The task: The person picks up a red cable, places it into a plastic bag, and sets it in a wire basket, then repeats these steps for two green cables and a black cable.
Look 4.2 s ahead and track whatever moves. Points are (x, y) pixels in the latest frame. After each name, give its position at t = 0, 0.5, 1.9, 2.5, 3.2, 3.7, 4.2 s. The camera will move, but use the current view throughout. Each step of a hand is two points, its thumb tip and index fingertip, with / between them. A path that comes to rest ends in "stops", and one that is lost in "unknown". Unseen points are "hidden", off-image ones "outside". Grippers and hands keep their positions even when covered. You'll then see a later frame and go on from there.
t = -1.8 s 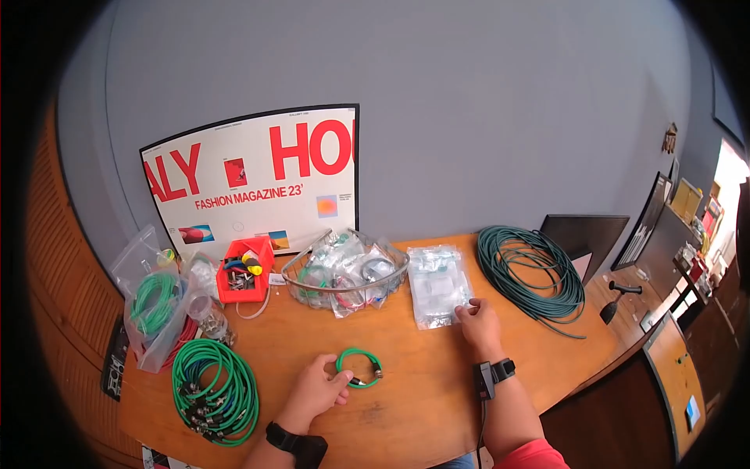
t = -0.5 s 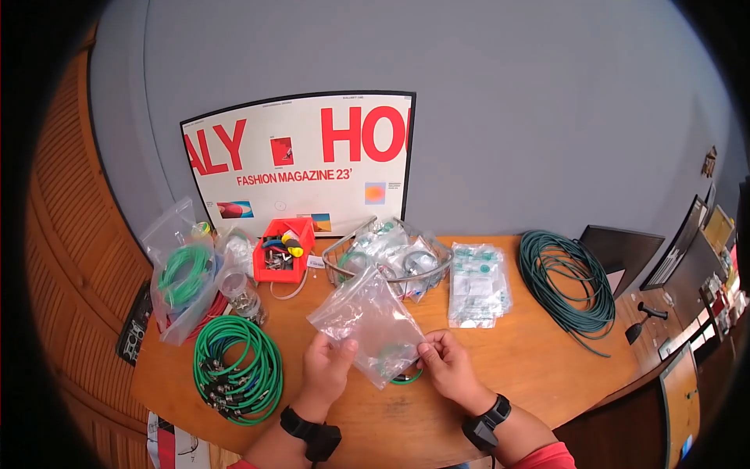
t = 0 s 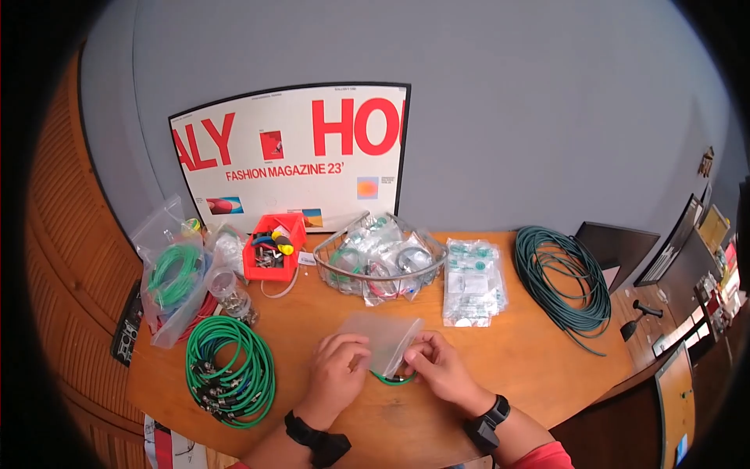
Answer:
short green cable with metal connectors: (393, 366) (393, 366) (384, 384) (389, 367) (369, 352) (361, 362) (354, 372)
plain clear zip bag: (377, 342) (367, 346) (321, 340) (329, 339) (333, 343) (346, 370) (336, 371)
left hand: (361, 361)/(361, 351) (391, 381)/(385, 362) (359, 363)/(351, 358) (359, 361)/(361, 351) (383, 371)/(386, 363) (375, 368)/(371, 364) (353, 352)/(346, 341)
right hand: (408, 353)/(409, 338) (400, 367)/(403, 347) (396, 376)/(401, 369) (408, 363)/(407, 354) (391, 372)/(388, 356) (387, 376)/(401, 353) (388, 386)/(396, 371)

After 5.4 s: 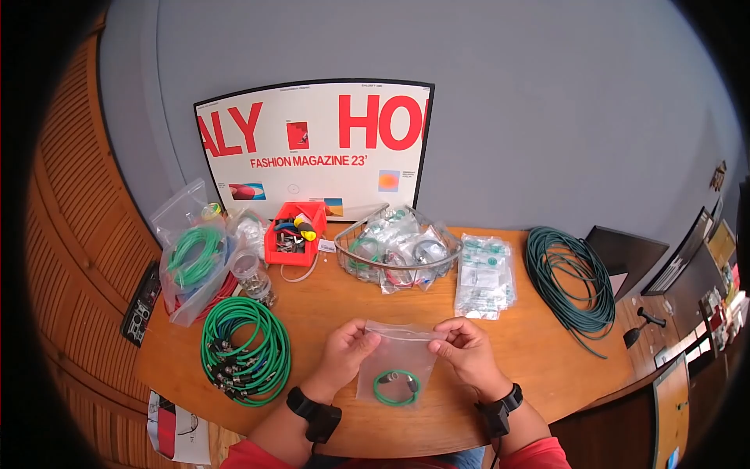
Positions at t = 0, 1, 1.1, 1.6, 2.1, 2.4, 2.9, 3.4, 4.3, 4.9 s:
short green cable with metal connectors: (396, 387) (397, 388) (398, 388) (400, 388) (401, 391) (401, 393) (406, 393) (407, 394) (416, 368) (407, 336)
plain clear zip bag: (397, 366) (395, 371) (396, 371) (398, 373) (399, 378) (399, 379) (403, 381) (404, 383) (426, 342) (409, 305)
left hand: (375, 334)/(382, 332) (385, 348)/(388, 342) (386, 349)/(388, 344) (390, 352)/(393, 347) (400, 360)/(402, 354) (402, 361)/(403, 356) (402, 359)/(400, 355) (407, 363)/(406, 358) (408, 367)/(411, 351) (395, 342)/(399, 338)
right hand: (432, 345)/(436, 329) (425, 350)/(429, 335) (426, 351)/(430, 336) (423, 351)/(430, 334) (417, 360)/(424, 341) (418, 360)/(424, 345) (423, 361)/(426, 347) (425, 362)/(426, 348) (458, 322)/(467, 311) (416, 343)/(415, 332)

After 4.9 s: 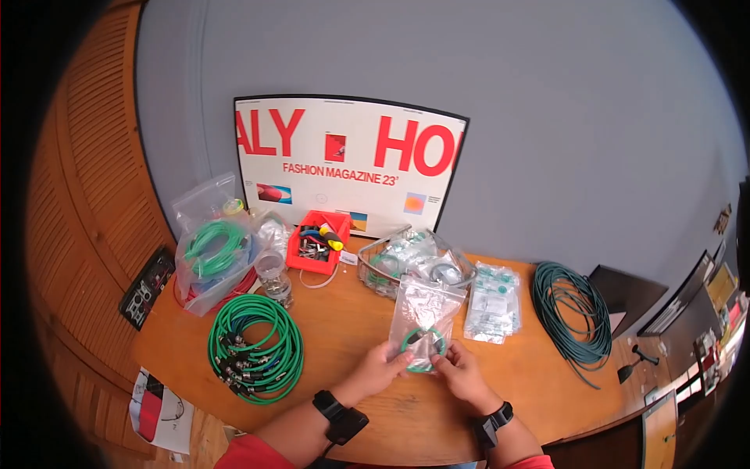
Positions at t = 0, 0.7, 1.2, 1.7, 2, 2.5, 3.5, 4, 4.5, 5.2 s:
short green cable with metal connectors: (423, 349) (453, 244) (424, 257) hidden hidden hidden hidden hidden hidden (430, 277)
plain clear zip bag: (424, 322) (438, 226) (407, 254) (405, 257) (406, 254) (416, 263) stops
short green cable with metal connectors: hidden hidden hidden hidden hidden hidden hidden (259, 304) (243, 290) (390, 299)
left hand: (411, 354)/(413, 351) (412, 368)/(409, 363) (412, 369)/(409, 363) (412, 370)/(409, 365) (412, 370)/(409, 364) (411, 371)/(408, 366) (252, 297)/(255, 293) (237, 297)/(240, 292) (223, 289)/(226, 283) (372, 301)/(373, 293)
right hand: (430, 357)/(429, 347) (465, 240)/(464, 233) (432, 252)/(427, 246) (395, 269)/(410, 262) (395, 277)/(414, 272) (395, 295)/(407, 295) (416, 372)/(417, 368) (416, 371)/(418, 367) (417, 372)/(419, 368) (422, 373)/(420, 361)

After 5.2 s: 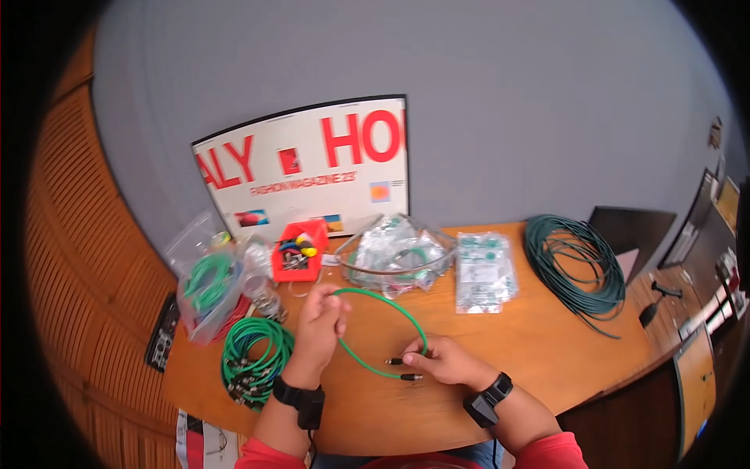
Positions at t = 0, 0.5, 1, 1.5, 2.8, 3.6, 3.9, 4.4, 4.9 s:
short green cable with metal connectors: (357, 292) (436, 286) (389, 280) (327, 349) (376, 347) (397, 364) (396, 360) (405, 352) (406, 347)
left hand: (336, 297)/(338, 289) (336, 320)/(348, 320) (285, 297)/(307, 297) (287, 294)/(290, 276) (378, 335)/(384, 335) (384, 346)/(399, 362) (387, 344)/(398, 356) (395, 344)/(400, 347) (391, 340)/(394, 345)
right hand: (407, 359)/(406, 347) (530, 271)/(520, 276) (506, 295)/(508, 295) (430, 401)/(422, 397) (389, 387)/(392, 380) (410, 347)/(406, 344) (411, 343)/(402, 348) (404, 349)/(407, 353) (407, 344)/(415, 337)

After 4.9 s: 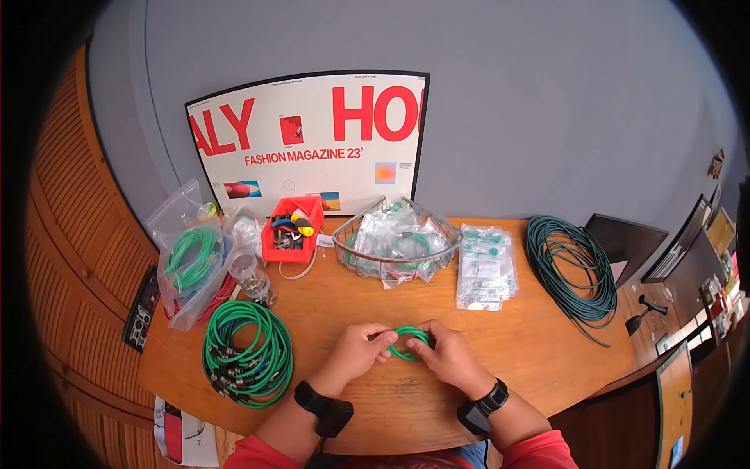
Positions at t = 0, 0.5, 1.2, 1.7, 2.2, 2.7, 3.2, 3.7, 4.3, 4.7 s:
short green cable with metal connectors: (409, 344) (400, 336) (401, 341) (396, 340) (395, 339) (397, 345) (395, 356) (405, 352) (413, 355) (413, 357)
left hand: (393, 335)/(394, 340) (391, 331)/(392, 335) (392, 344)/(401, 336) (393, 336)/(396, 335) (384, 323)/(391, 338) (388, 326)/(401, 339) (395, 333)/(400, 356) (399, 337)/(405, 337) (407, 350)/(406, 341) (405, 348)/(400, 336)
right hand: (411, 341)/(419, 334) (414, 342)/(413, 326) (422, 339)/(411, 317) (414, 338)/(420, 322) (417, 334)/(422, 327) (416, 340)/(420, 325) (408, 347)/(409, 334) (411, 345)/(411, 327) (491, 301)/(509, 289) (502, 299)/(510, 295)

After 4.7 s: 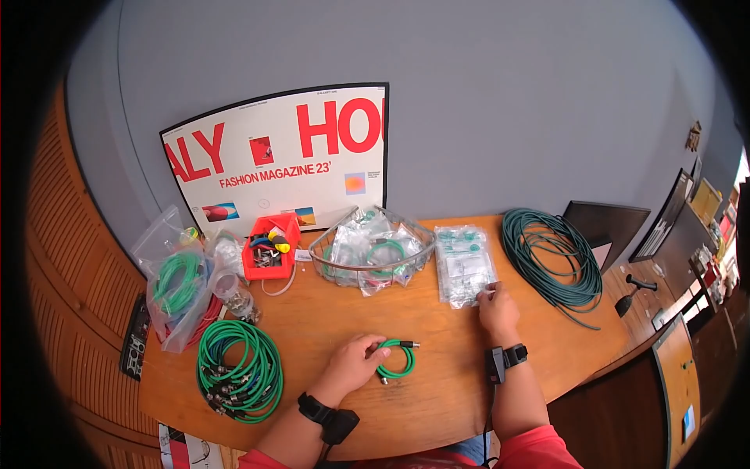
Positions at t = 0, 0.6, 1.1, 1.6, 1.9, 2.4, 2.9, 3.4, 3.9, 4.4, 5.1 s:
short green cable with metal connectors: (395, 359) (394, 358) (394, 358) (396, 363) (420, 318) (427, 311) (402, 329) (394, 338) (388, 349) (382, 348) (383, 355)
clear bag with green print and white label: (465, 267) (406, 300) (358, 310) (345, 314) (344, 313) (357, 318) (375, 322) (379, 331) (381, 340) (373, 334) (381, 343)
left hand: (388, 351)/(383, 340) (368, 335)/(372, 337) (343, 318)/(353, 311) (322, 314)/(335, 304) (321, 313)/(335, 302) (335, 315)/(349, 312) (355, 324)/(364, 323) (365, 327)/(377, 326) (370, 329)/(385, 328) (373, 333)/(386, 322) (387, 345)/(391, 331)
right hand: (481, 295)/(490, 290) (418, 331)/(420, 327) (404, 344)/(405, 331) (405, 352)/(408, 340) (432, 314)/(436, 308) (439, 304)/(440, 300) (414, 324)/(420, 317) (405, 334)/(410, 323) (403, 334)/(409, 325) (403, 335)/(405, 333) (404, 339)/(400, 335)

